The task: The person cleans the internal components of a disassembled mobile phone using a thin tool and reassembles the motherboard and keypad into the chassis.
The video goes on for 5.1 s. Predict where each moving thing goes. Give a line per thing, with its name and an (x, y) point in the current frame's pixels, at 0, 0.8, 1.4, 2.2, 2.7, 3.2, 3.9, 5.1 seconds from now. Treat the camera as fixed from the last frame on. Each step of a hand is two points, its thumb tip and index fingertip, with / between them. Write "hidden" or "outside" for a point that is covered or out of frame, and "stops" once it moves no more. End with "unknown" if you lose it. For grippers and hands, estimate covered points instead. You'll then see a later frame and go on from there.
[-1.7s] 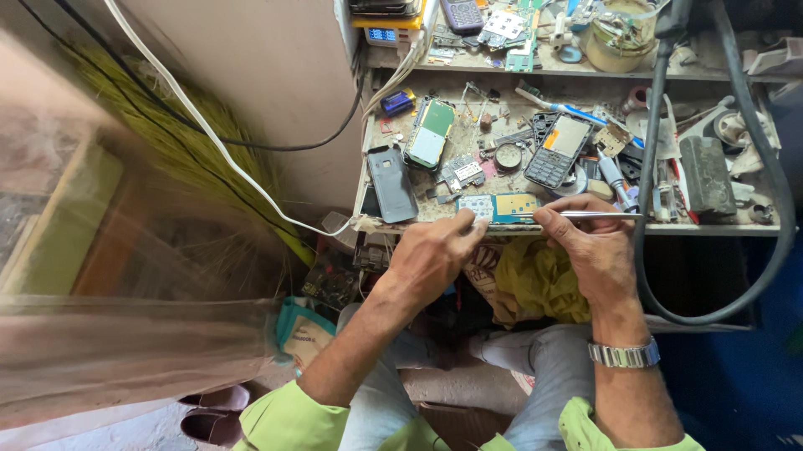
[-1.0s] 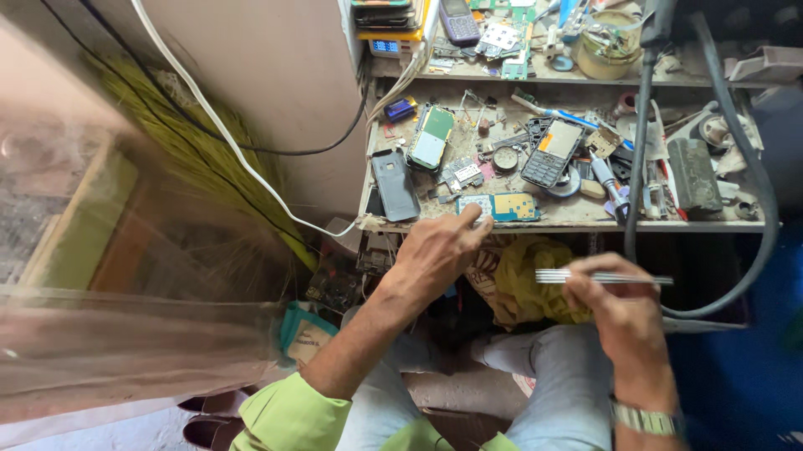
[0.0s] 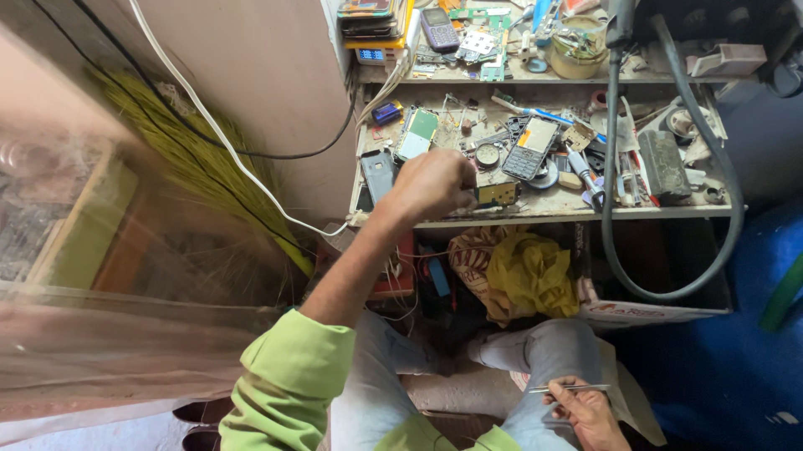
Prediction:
metal tweezers: (571, 388) (573, 159) (546, 163) stops
blue phone motherboard: (484, 195) (448, 253) (460, 263) (466, 272) (562, 307) (604, 387) (566, 328) (503, 351)
phone front housing with keypad: (531, 149) (531, 149) (531, 149) (531, 149) (531, 149) (525, 143) (471, 278) (441, 311)
left hand: (467, 202)/(467, 186) (452, 262)/(449, 254) (456, 270)/(457, 257) (462, 287)/(460, 264) (505, 202)/(490, 182) (533, 162)/(501, 138) (471, 279)/(477, 264) (465, 307)/(457, 293)
right hand: (558, 386)/(551, 386) (559, 184)/(580, 162) (481, 270)/(473, 266) (485, 283)/(478, 281) (577, 322)/(571, 312) (626, 398)/(600, 365) (583, 344)/(568, 314) (526, 355)/(504, 346)

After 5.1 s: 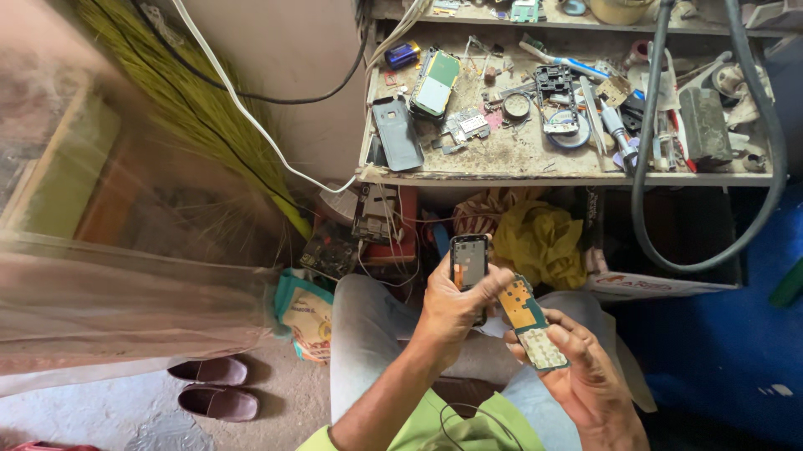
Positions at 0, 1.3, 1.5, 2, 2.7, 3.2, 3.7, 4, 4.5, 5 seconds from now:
blue phone motherboard: (529, 322) (523, 312) (505, 296) (472, 302) (469, 305) (462, 307) (472, 305) (458, 292) (464, 283) (463, 282)
phone front housing with keypad: (470, 276) (450, 299) (460, 304) (466, 304) (465, 308) (462, 310) (471, 307) (458, 294) (462, 284) (461, 283)
left hand: (502, 272)/(491, 258) (429, 270)/(459, 253) (458, 286)/(460, 255) (441, 288)/(459, 254) (441, 296)/(459, 257) (459, 299)/(457, 257) (467, 287)/(473, 281) (453, 272)/(462, 267) (459, 269)/(456, 240) (451, 269)/(468, 253)
right hand: (557, 327)/(529, 317) (538, 327)/(525, 305) (513, 327)/(511, 296) (473, 333)/(482, 302) (465, 338)/(476, 306) (469, 337)/(479, 305) (489, 319)/(482, 306) (491, 320)/(478, 306) (490, 321)/(490, 296) (472, 331)/(486, 295)

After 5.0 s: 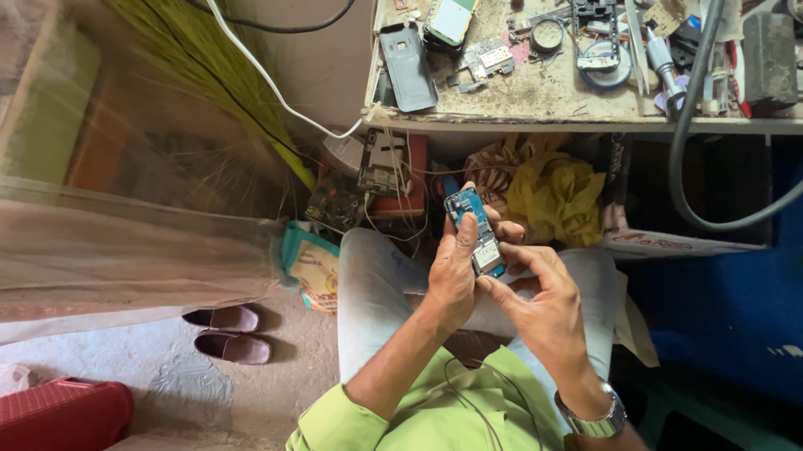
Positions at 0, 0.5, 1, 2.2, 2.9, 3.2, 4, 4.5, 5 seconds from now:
blue phone motherboard: (477, 233) (480, 237) (480, 240) (480, 243) (478, 251) (472, 256) (483, 249) (502, 279) (502, 279)
phone front housing with keypad: (476, 234) (479, 239) (479, 241) (480, 244) (478, 252) (472, 258) (483, 250) (502, 279) (502, 279)
left hand: (465, 219)/(484, 203) (471, 219)/(484, 192) (473, 220)/(489, 197) (483, 229)/(496, 215) (481, 245)/(483, 232) (478, 242)/(475, 229) (484, 259)/(483, 252) (492, 280)/(499, 270) (483, 267)/(498, 260)
right hand: (484, 284)/(502, 247) (495, 270)/(502, 249) (507, 261)/(503, 251) (500, 273)/(495, 262) (495, 284)/(489, 275) (493, 286)/(486, 279) (498, 285)/(494, 275) (516, 266)/(507, 256) (513, 268)/(508, 257)

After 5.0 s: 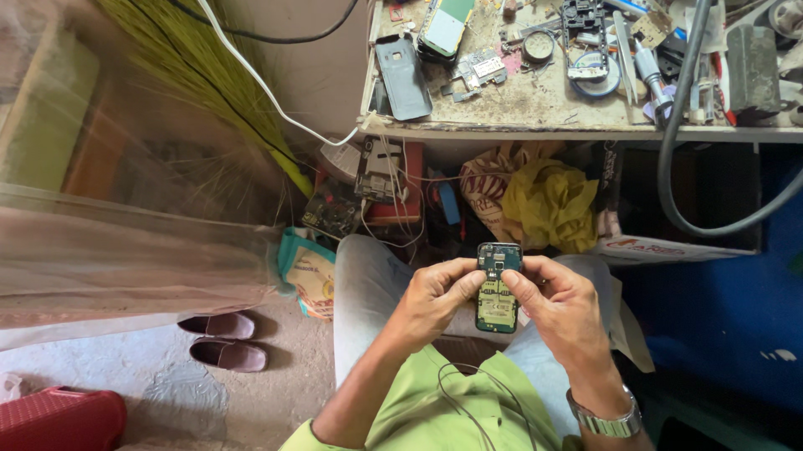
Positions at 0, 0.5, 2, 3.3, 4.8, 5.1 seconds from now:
blue phone motherboard: (498, 288) (496, 288) (487, 289) (449, 280) (452, 231) (459, 235)
phone front housing with keypad: (498, 288) (496, 288) (487, 289) (449, 280) (451, 231) (458, 236)
black phone rear chassis frame: (585, 40) (585, 40) (585, 40) (585, 40) (520, 236) (488, 225)
left hand: (479, 276)/(494, 269) (482, 275)/(492, 270) (479, 300)/(476, 284) (451, 287)/(457, 252) (424, 218)/(464, 206) (432, 226)/(462, 208)
right hand: (509, 277)/(504, 266) (506, 280)/(503, 267) (527, 270)/(514, 264) (564, 81)/(608, 54) (538, 265)/(517, 239) (489, 269)/(496, 237)

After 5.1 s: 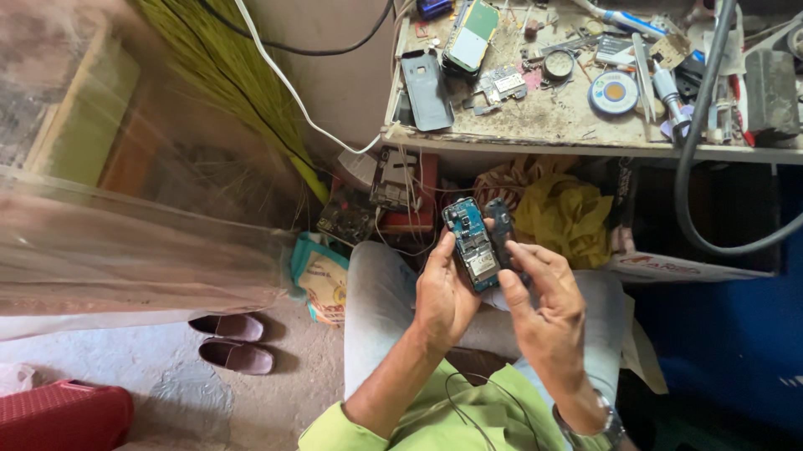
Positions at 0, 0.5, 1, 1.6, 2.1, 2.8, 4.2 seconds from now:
blue phone motherboard: (473, 244) (482, 252) (481, 257) (478, 274) (482, 275) (481, 279) hidden
phone front housing with keypad: (472, 246) (478, 250) (479, 254) (477, 273) (482, 274) (481, 276) (475, 277)
black phone rear chassis frame: (502, 236) (482, 244) (479, 252) (477, 272) (482, 272) (485, 275) (476, 276)
left hand: (446, 235)/(477, 218) (456, 243)/(471, 207) (468, 250)/(483, 227) (463, 246)/(483, 241) (455, 246)/(473, 228) (460, 264)/(479, 234) (471, 274)/(482, 244)
right hand: (502, 279)/(510, 247) (476, 282)/(486, 248) (475, 293)/(504, 248) (494, 299)/(482, 282) (475, 303)/(503, 257) (488, 306)/(500, 258) (472, 311)/(487, 271)

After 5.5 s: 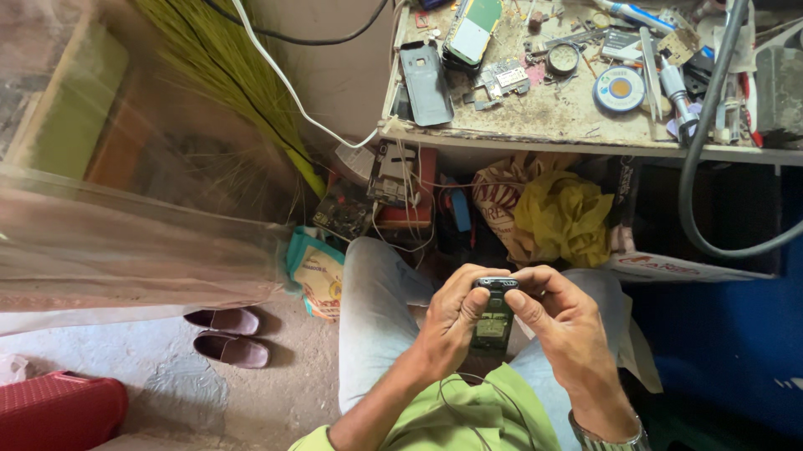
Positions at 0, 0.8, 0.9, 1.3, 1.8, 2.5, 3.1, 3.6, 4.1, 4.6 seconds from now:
blue phone motherboard: (492, 317) hidden hidden hidden hidden (477, 290) (477, 275) stops
phone front housing with keypad: (493, 312) (483, 290) (480, 291) (482, 284) (483, 282) (476, 288) (477, 270) (487, 282) (494, 291) (481, 268)
black phone rear chassis frame: (493, 313) (486, 290) (483, 291) (486, 284) (486, 282) (476, 288) (477, 273) (487, 283) (494, 292) (481, 271)
left hand: (485, 289)/(504, 277) (457, 271)/(485, 245) (459, 272)/(484, 243) (467, 281)/(485, 242) (469, 291)/(485, 241) (466, 260)/(476, 246) (466, 256)/(468, 240) (480, 278)/(482, 260) (483, 286)/(486, 275) (443, 257)/(450, 245)
right hand: (515, 298)/(511, 283) (477, 319)/(494, 265) (482, 320)/(493, 267) (484, 320)/(491, 271) (478, 321)/(485, 276) (489, 303)/(479, 294) (494, 305)/(491, 282) (495, 295)/(501, 270) (483, 295)/(495, 281) (511, 294)/(506, 269)

